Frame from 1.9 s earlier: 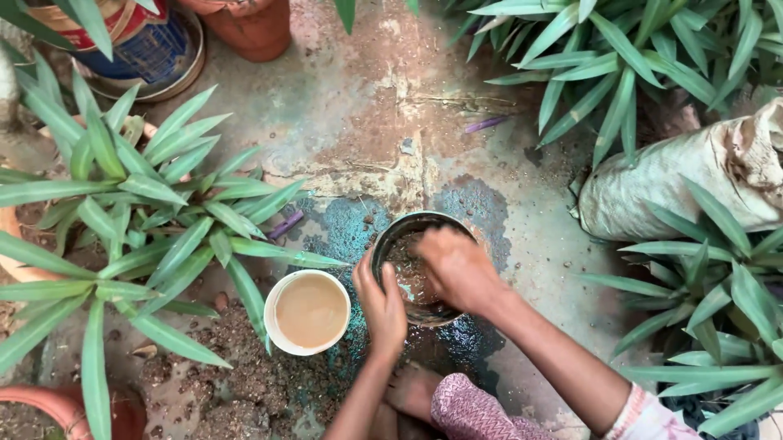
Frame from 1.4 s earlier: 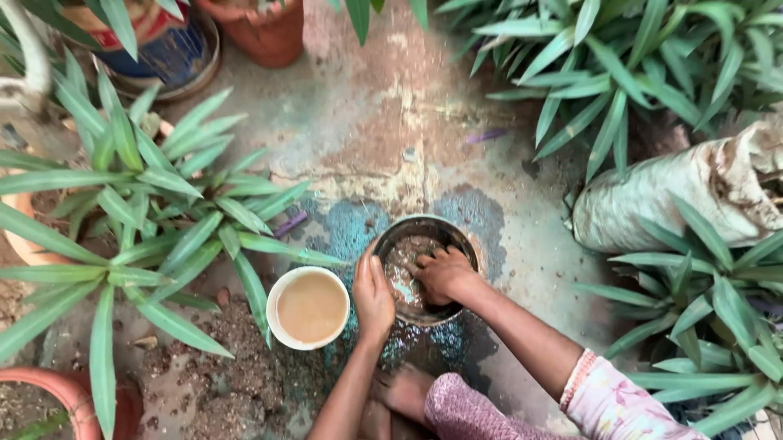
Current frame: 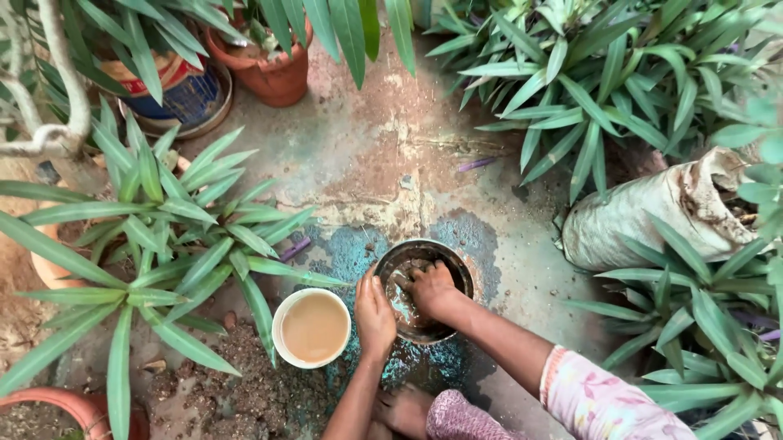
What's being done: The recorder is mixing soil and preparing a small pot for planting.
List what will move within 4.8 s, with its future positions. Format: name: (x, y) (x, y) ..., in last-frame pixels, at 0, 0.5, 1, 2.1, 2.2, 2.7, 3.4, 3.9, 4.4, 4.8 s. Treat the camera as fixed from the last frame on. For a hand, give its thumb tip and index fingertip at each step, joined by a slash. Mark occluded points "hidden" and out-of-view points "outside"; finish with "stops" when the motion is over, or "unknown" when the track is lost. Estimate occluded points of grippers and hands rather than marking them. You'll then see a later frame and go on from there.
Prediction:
round metal bowl of wet soil: (422, 291) (421, 286) (422, 284) (420, 286) (422, 289) (423, 286) (416, 288) (438, 295) (424, 286) (425, 292)
left hand: (375, 278)/(376, 264) (372, 274)/(373, 261) (373, 274)/(374, 260) (373, 277)/(373, 261) (374, 279)/(378, 265) (374, 276)/(377, 262) (368, 279)/(368, 263) (409, 330)/(396, 326) (373, 274)/(379, 258) (376, 278)/(382, 264)
right hand: (419, 321)/(399, 280) (409, 310)/(404, 285) (413, 311)/(403, 278) (422, 318)/(399, 304) (424, 315)/(393, 295) (424, 320)/(417, 306) (422, 296)/(418, 285) (450, 259)/(443, 242) (422, 310)/(417, 300) (411, 316)/(404, 287)

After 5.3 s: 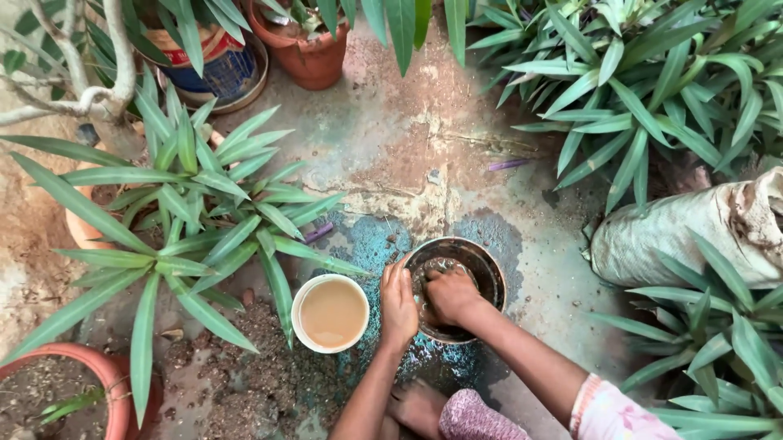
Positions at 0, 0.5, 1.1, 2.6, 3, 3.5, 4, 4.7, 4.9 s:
right hand: (433, 307)/(438, 297) (438, 307)/(437, 301) (432, 312)/(431, 295) (450, 318)/(428, 282) (436, 310)/(438, 304) (431, 315)/(423, 277) (433, 317)/(424, 272) (432, 307)/(439, 269) (431, 312)/(438, 276)

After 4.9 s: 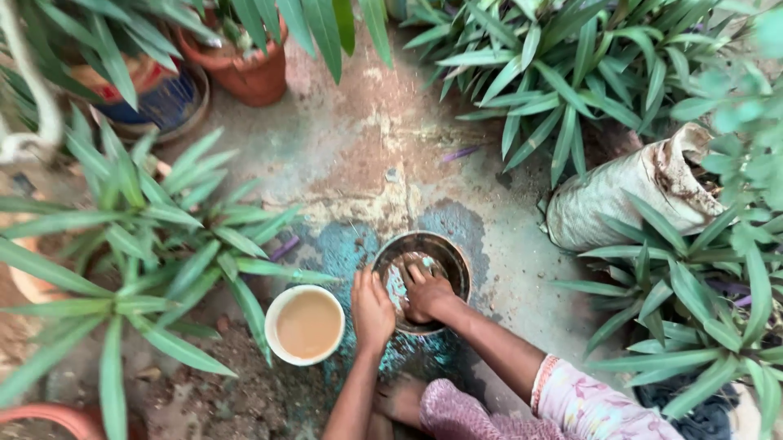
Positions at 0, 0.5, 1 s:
right hand: (402, 313)/(406, 276) (403, 258)/(386, 274) (403, 259)/(411, 266)

